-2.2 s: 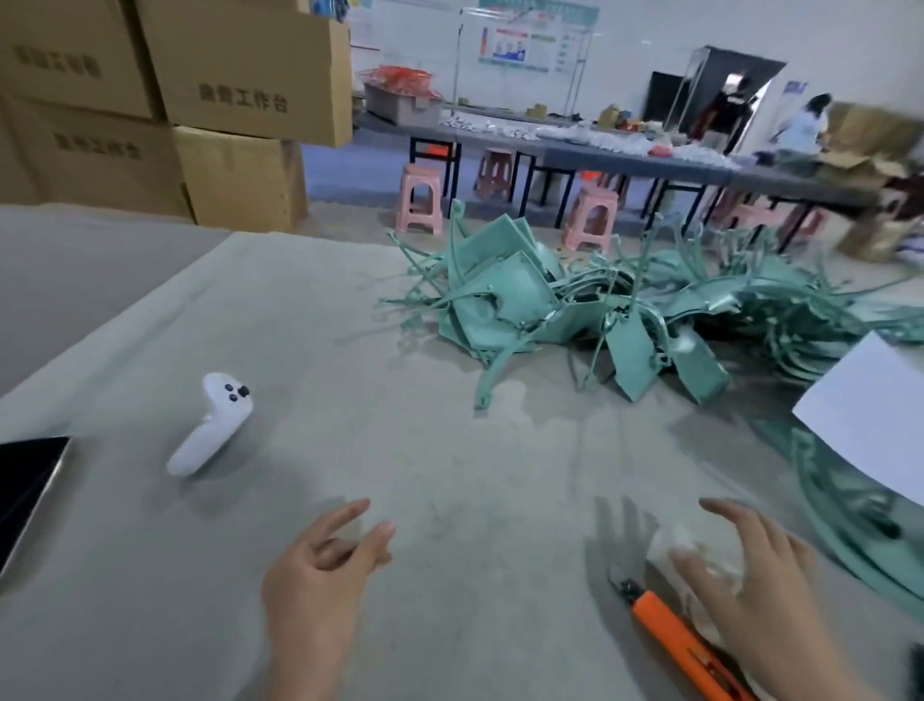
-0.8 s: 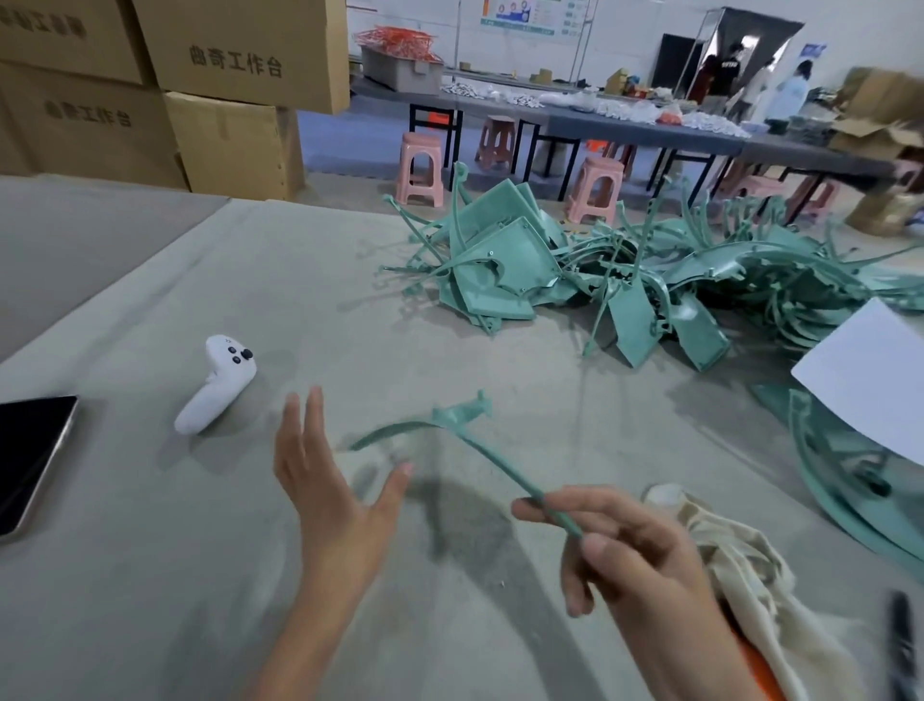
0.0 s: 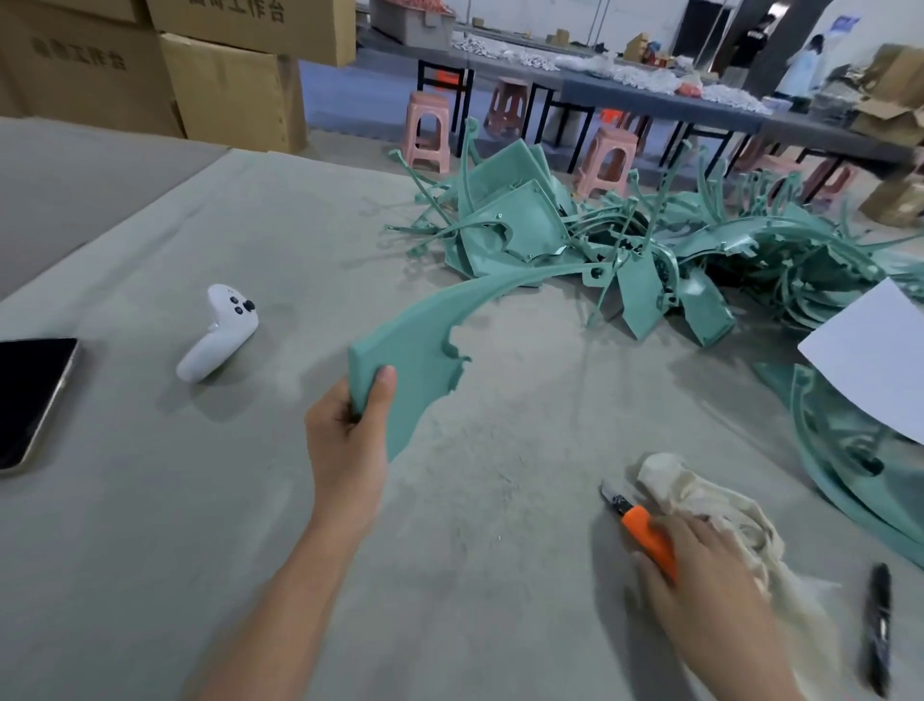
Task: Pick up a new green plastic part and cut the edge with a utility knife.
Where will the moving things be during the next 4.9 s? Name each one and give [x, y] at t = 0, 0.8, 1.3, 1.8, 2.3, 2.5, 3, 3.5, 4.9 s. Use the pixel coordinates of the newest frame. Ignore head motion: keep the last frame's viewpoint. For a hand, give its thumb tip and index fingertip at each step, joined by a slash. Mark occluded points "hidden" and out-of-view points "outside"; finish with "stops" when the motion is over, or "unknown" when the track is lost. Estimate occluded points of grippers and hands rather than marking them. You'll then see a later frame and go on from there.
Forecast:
green curved plastic part: [426, 340] [433, 389] [425, 380] [419, 343] [411, 347] [397, 338] [392, 350] [388, 354] [381, 350]
orange utility knife: [657, 545] [491, 431] [476, 399] [468, 349] [464, 350] [437, 367] stops
left hand: [383, 370]/[366, 424] [416, 417]/[419, 380] [418, 396]/[413, 372] [399, 380]/[401, 361] [390, 376]/[389, 372] [379, 374]/[376, 374] [382, 368]/[382, 375] [378, 368]/[379, 376] [367, 368]/[372, 368]
right hand: [638, 576]/[644, 541] [472, 433]/[466, 416] [483, 389]/[462, 421] [471, 325]/[463, 375] [446, 337]/[448, 356] [410, 366]/[422, 371] [419, 356]/[420, 353] [417, 361]/[418, 361] [420, 364]/[422, 369]

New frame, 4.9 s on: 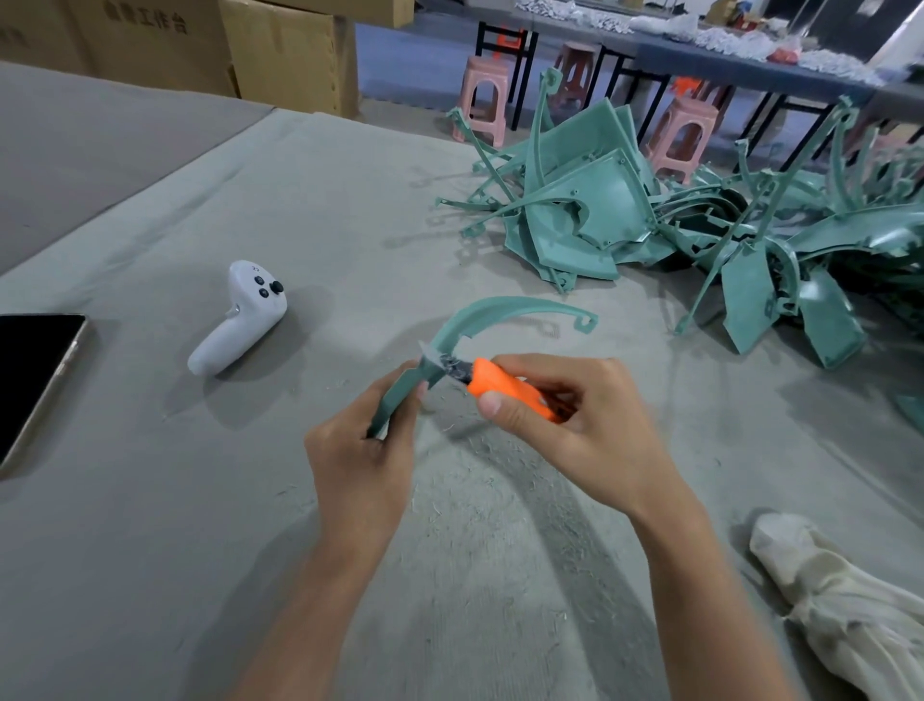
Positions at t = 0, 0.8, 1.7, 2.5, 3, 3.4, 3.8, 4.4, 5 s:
green curved plastic part: [430, 364] [443, 371] [461, 370] [458, 379] [461, 363] stops
orange utility knife: [513, 393] [534, 386] [543, 381] [547, 384] [596, 386] [534, 375] [552, 370] [558, 372] [548, 376]
left hand: [410, 383]/[415, 383] [426, 402]/[410, 358] [434, 405]/[429, 363] [424, 419]/[427, 379] [426, 396]/[425, 406] [421, 403]/[413, 416] [435, 399]/[434, 398] [428, 401]/[426, 396] [423, 401]/[420, 402]
right hand: [483, 392]/[483, 394] [502, 380]/[502, 382] [514, 369]/[525, 378] [516, 375]/[527, 383] [591, 329]/[562, 354] [525, 346]/[522, 400] [540, 340]/[534, 391] [542, 340]/[536, 387] [530, 347]/[545, 408]

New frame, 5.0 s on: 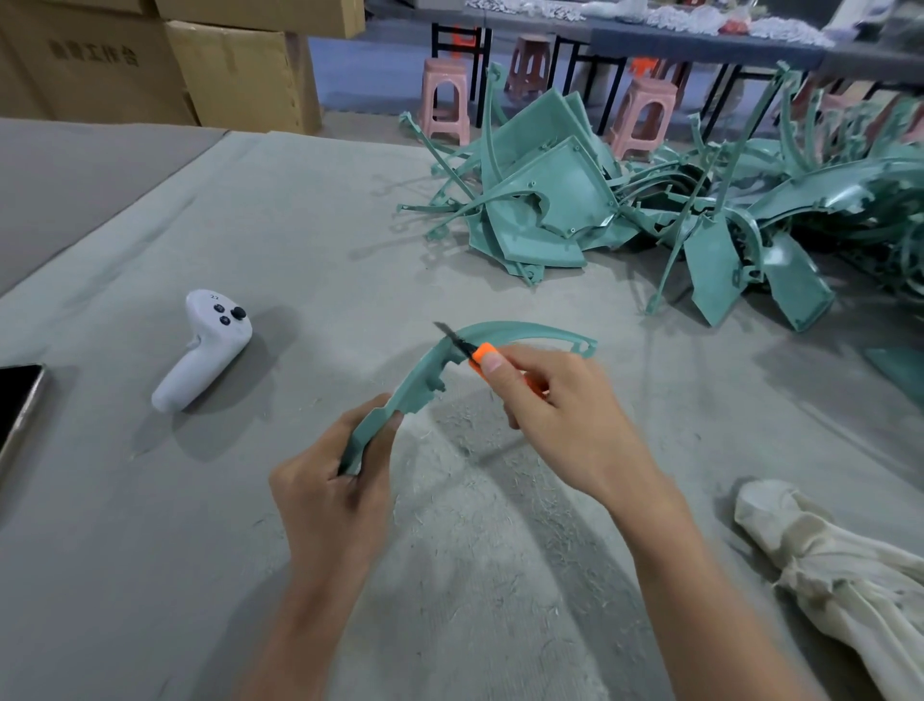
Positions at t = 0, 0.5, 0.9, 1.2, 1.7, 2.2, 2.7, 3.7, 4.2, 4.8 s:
green curved plastic part: [423, 376] [415, 372] [418, 376] [423, 377] [429, 379] [415, 379] [397, 383] [385, 364] [375, 386] [405, 372]
orange utility knife: [510, 373] [507, 379] [504, 384] [509, 378] [552, 359] [494, 378] [451, 399] [426, 426] [443, 418] [497, 369]
left hand: [388, 412]/[387, 413] [383, 411]/[379, 381] [391, 414]/[386, 385] [395, 416]/[389, 390] [396, 418]/[395, 400] [389, 406]/[389, 430] [384, 399]/[373, 449] [359, 399]/[365, 413] [356, 399]/[361, 378] [382, 400]/[378, 368]
right hand: [488, 346]/[512, 405] [477, 372]/[471, 362] [472, 375]/[472, 379] [477, 369]/[472, 370] [525, 343]/[533, 346] [467, 357]/[486, 412] [419, 373]/[439, 432] [405, 391]/[430, 451] [424, 380]/[435, 444] [485, 340]/[465, 354]

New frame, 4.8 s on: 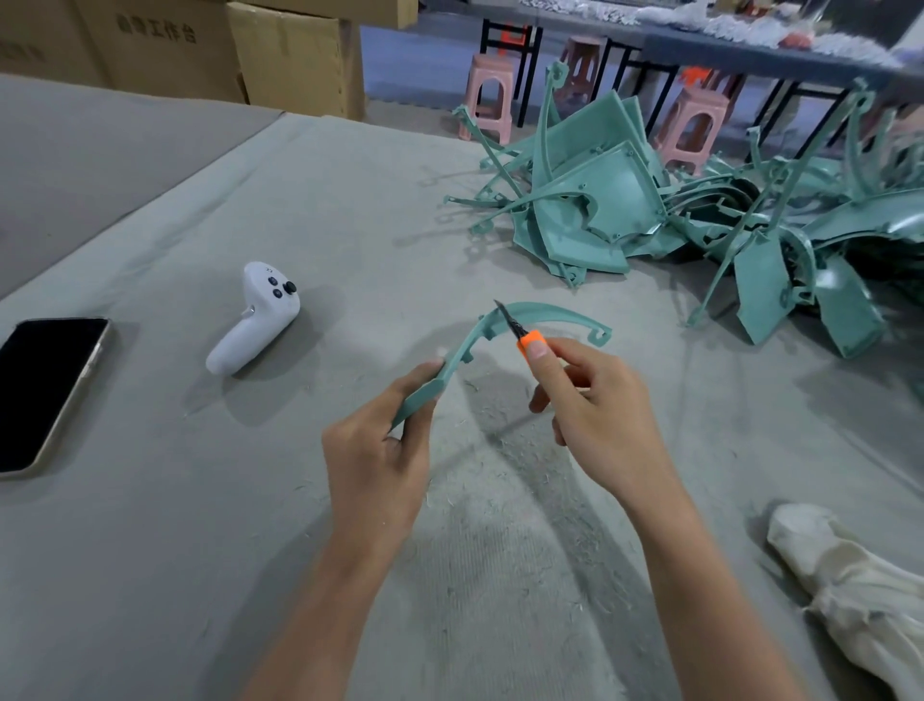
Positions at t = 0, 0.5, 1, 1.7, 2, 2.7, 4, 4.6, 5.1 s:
green curved plastic part: [455, 358] [440, 344] [449, 345] [449, 350] [470, 357] [446, 364] [573, 392] [512, 358] [428, 329]
orange utility knife: [546, 364] [488, 408] [652, 390] [619, 387] [591, 401] [609, 396] [727, 358] [708, 349] [530, 391]
left hand: [430, 383]/[430, 351] [407, 377]/[406, 410] [407, 376]/[389, 424] [416, 380]/[415, 425] [435, 385]/[433, 407] [404, 364]/[411, 385] [431, 421]/[467, 326] [445, 425]/[469, 373] [398, 395]/[395, 347]
right hand: [538, 334]/[513, 347] [472, 384]/[459, 426] [647, 326]/[625, 343] [606, 323]/[584, 346] [572, 328]/[552, 358] [566, 329]/[568, 353] [683, 335]/[690, 307] [657, 289]/[640, 311] [504, 377]/[507, 412]

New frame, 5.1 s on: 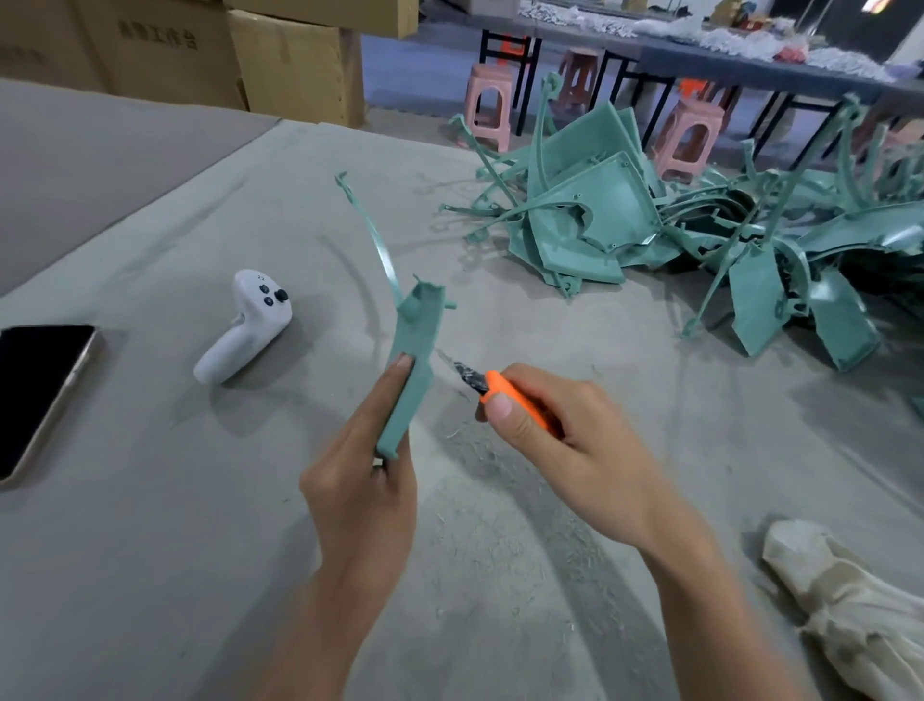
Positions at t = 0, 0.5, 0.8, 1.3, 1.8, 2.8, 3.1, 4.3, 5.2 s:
green curved plastic part: [417, 340] [425, 346] [431, 360] [472, 377] [436, 361] [443, 355] [450, 352] [422, 376] [439, 364]
orange utility knife: [520, 405] [503, 411] [510, 408] [564, 380] [514, 413] [594, 407] [580, 417] [504, 393] [539, 394]
left hand: [386, 407]/[383, 358] [408, 402]/[412, 371] [420, 406]/[428, 377] [447, 425]/[457, 395] [421, 412]/[425, 389] [412, 420]/[443, 380] [420, 416]/[444, 383] [432, 399]/[454, 444] [414, 420]/[419, 396]
right hand: [492, 392]/[497, 426] [465, 406]/[499, 442] [474, 400]/[515, 435] [531, 369]/[562, 395] [486, 400]/[508, 439] [515, 382]/[527, 409] [506, 398]/[533, 420] [469, 374]/[492, 421] [499, 384]/[548, 424]

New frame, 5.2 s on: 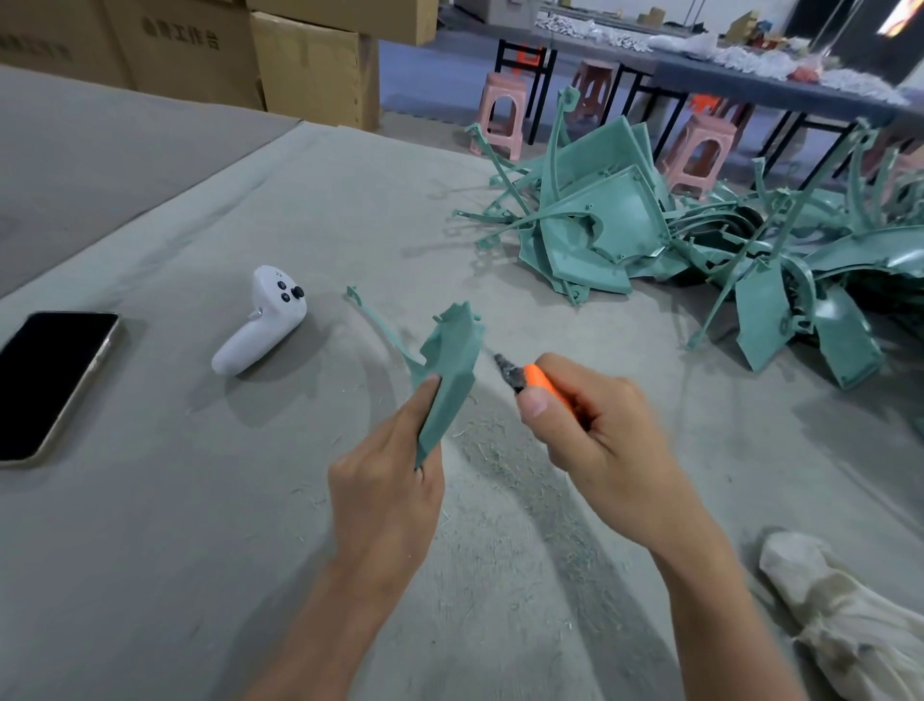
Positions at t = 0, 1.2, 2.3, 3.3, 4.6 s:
green curved plastic part: [450, 364] [478, 381] [474, 374] [518, 403] [496, 303]
orange utility knife: [549, 395] [584, 379] [611, 424] [654, 428] [581, 380]
left hand: [425, 417]/[430, 394] [412, 450]/[452, 386] [409, 434]/[446, 378] [466, 428]/[482, 383] [480, 345]/[472, 349]
right hand: [512, 384]/[555, 425] [559, 343]/[578, 410] [545, 388]/[568, 418] [597, 383]/[649, 412] [548, 364]/[549, 395]

